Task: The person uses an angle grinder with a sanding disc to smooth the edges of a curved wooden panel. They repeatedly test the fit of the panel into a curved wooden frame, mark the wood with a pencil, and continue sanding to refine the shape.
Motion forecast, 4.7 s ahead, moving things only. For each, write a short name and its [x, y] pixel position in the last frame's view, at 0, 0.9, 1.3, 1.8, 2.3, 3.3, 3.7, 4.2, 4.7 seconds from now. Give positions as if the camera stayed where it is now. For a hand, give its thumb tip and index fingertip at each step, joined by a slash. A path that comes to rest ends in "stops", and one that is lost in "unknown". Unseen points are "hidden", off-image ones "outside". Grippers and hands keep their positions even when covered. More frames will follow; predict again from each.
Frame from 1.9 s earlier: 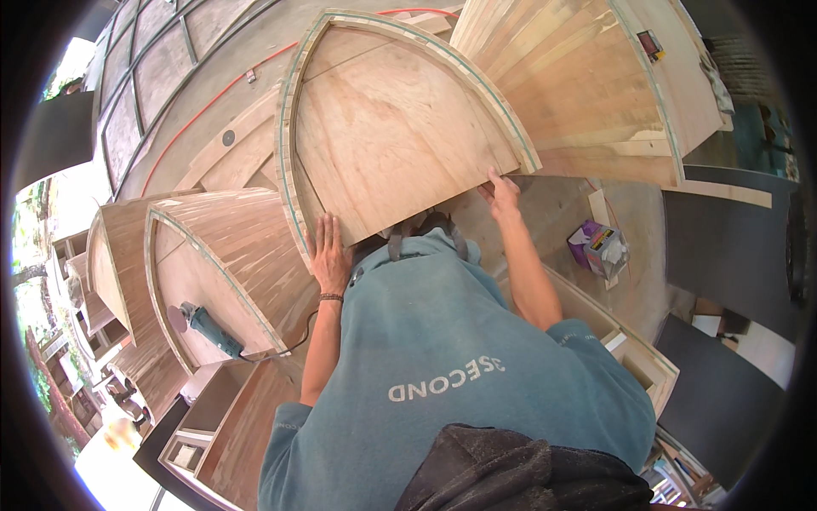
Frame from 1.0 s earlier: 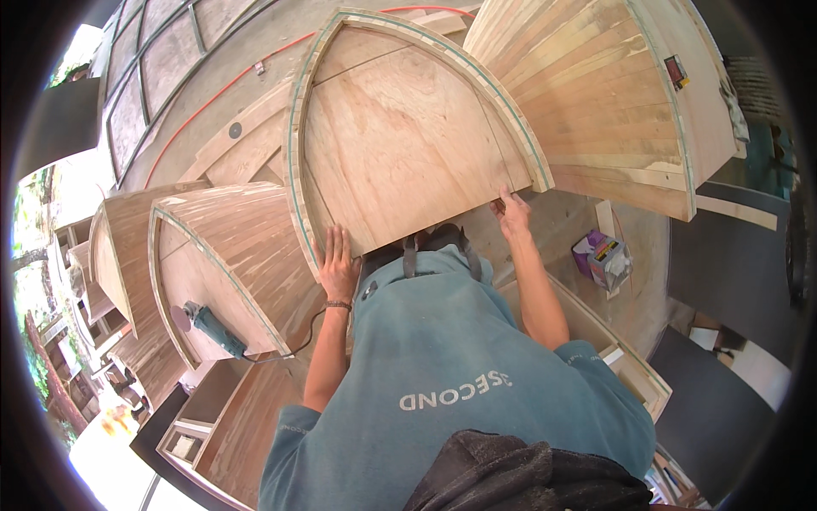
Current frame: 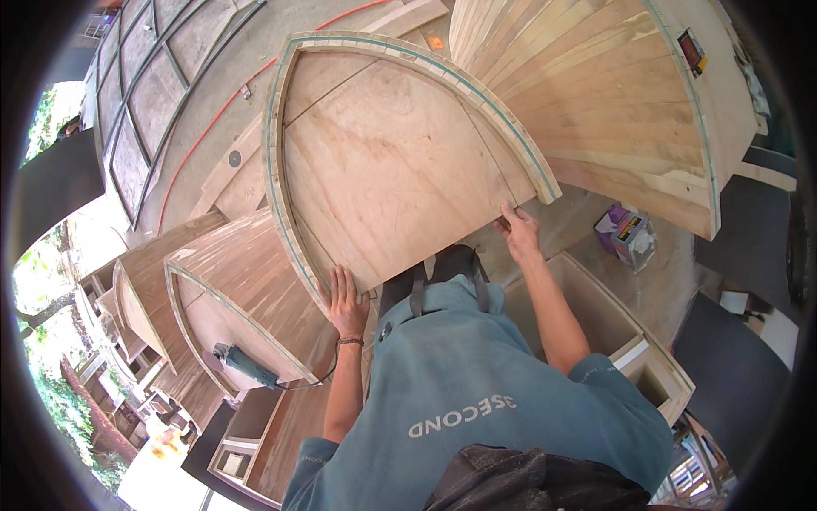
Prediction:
left hand: [364, 294]/[346, 269] [356, 298]/[342, 271] [356, 298]/[341, 271] [356, 297]/[342, 270] [357, 297]/[342, 271] [359, 293]/[343, 270] [359, 291]/[343, 268] [365, 291]/[345, 265] [365, 271]/[353, 252]
right hand: [504, 203]/[500, 206] [506, 207]/[501, 210] [506, 206]/[500, 208] [506, 206]/[501, 208] [506, 206]/[501, 207] [507, 205]/[501, 207] [507, 202]/[503, 204] [514, 190]/[510, 190] [518, 177]/[518, 182]

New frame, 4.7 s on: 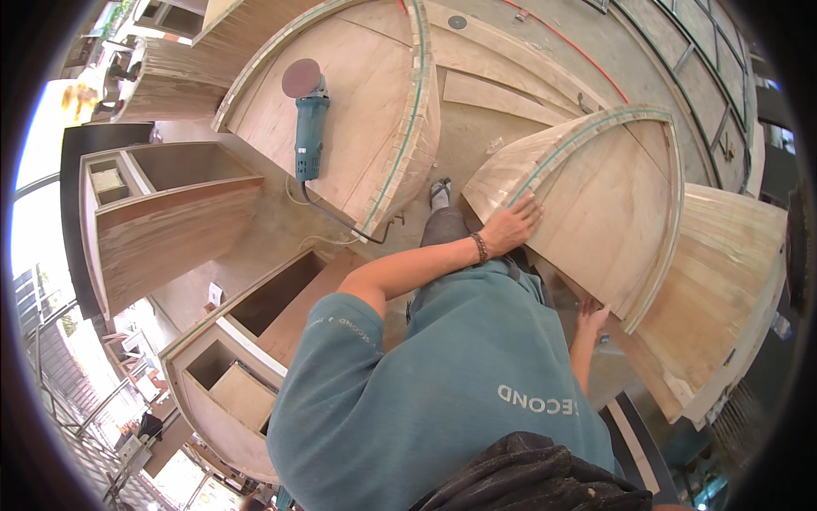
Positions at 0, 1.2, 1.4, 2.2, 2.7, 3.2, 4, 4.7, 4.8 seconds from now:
left hand: [527, 230]/[540, 213] [534, 216]/[552, 188] [532, 212]/[549, 188] [512, 239]/[539, 201] [504, 239]/[538, 202] stops
right hand: [611, 300]/[597, 299] [556, 269]/[543, 266] [556, 267]/[542, 264] [558, 264]/[545, 265] [558, 263]/[544, 267] [557, 264]/[544, 268] [553, 264]/[542, 267] [551, 262]/[539, 261] [551, 262]/[539, 261]

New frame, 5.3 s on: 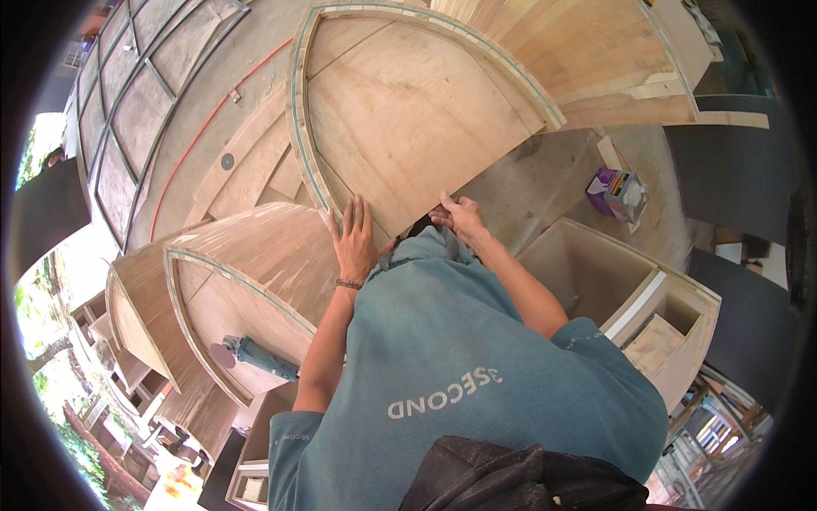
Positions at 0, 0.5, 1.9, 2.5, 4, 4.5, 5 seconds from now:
left hand: [392, 243]/[364, 202] [387, 250]/[360, 211] [380, 256]/[357, 214] [381, 257]/[357, 213] [390, 243]/[360, 207] [380, 225]/[358, 199] [324, 171]/[293, 162]
right hand: [442, 192]/[442, 202] [471, 173]/[469, 181] [521, 145]/[511, 147] [521, 146]/[511, 147] [546, 131]/[543, 138] unknown

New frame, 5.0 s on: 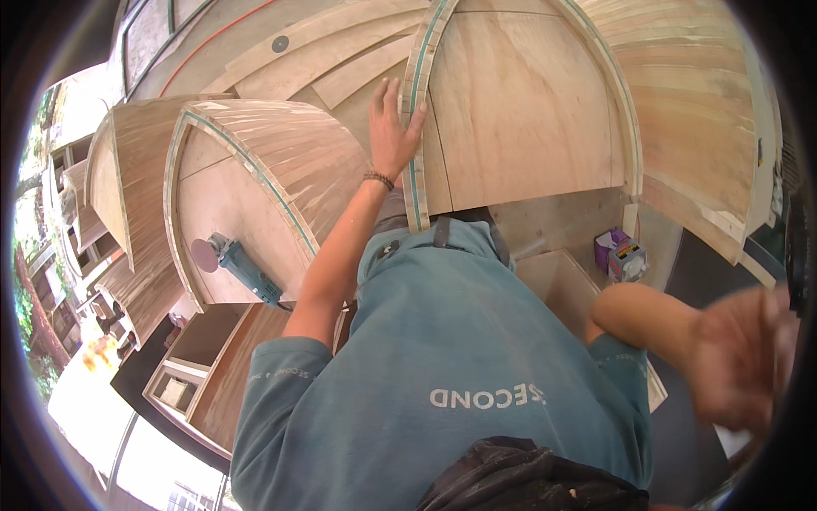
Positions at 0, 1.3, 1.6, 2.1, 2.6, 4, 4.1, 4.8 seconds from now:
dark green pencil: hidden [486, 51] [479, 39] [470, 30] [462, 39] [477, 55] stops
left hand: [425, 109]/[395, 81] [438, 104]/[399, 75] stops

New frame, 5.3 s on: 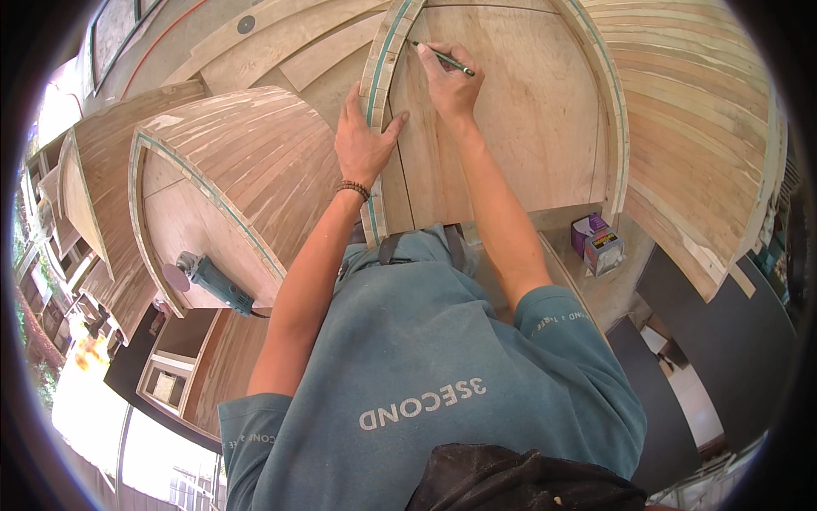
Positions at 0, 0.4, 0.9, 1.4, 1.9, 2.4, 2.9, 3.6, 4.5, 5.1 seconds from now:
dark green pencil: [444, 57] [445, 58] [446, 58] [446, 57] [447, 57] [446, 56] [446, 56] [446, 55] [671, 491] hidden
right hand: [422, 48]/[427, 49] [423, 49]/[427, 52] [423, 49]/[428, 54] [423, 50]/[428, 54] [421, 50]/[428, 56] [420, 52]/[428, 56] [420, 53]/[428, 57] [418, 56]/[426, 60] [646, 489]/[673, 503] [721, 439]/[741, 419]

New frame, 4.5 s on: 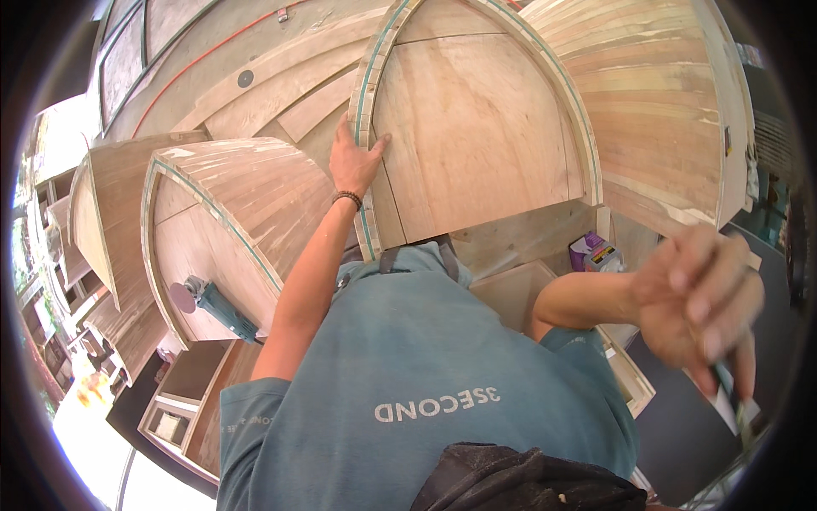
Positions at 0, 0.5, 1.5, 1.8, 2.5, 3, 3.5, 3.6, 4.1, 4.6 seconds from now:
left hand: [386, 137]/[345, 115] [380, 139]/[336, 121] [373, 149]/[342, 127] stops
right hand: [693, 397]/[736, 390] [761, 347]/[775, 315] [539, 213]/[519, 200] [541, 213]/[522, 196] [539, 214]/[520, 195] [541, 209]/[518, 189] [541, 211]/[520, 190] [540, 214]/[520, 194] stops

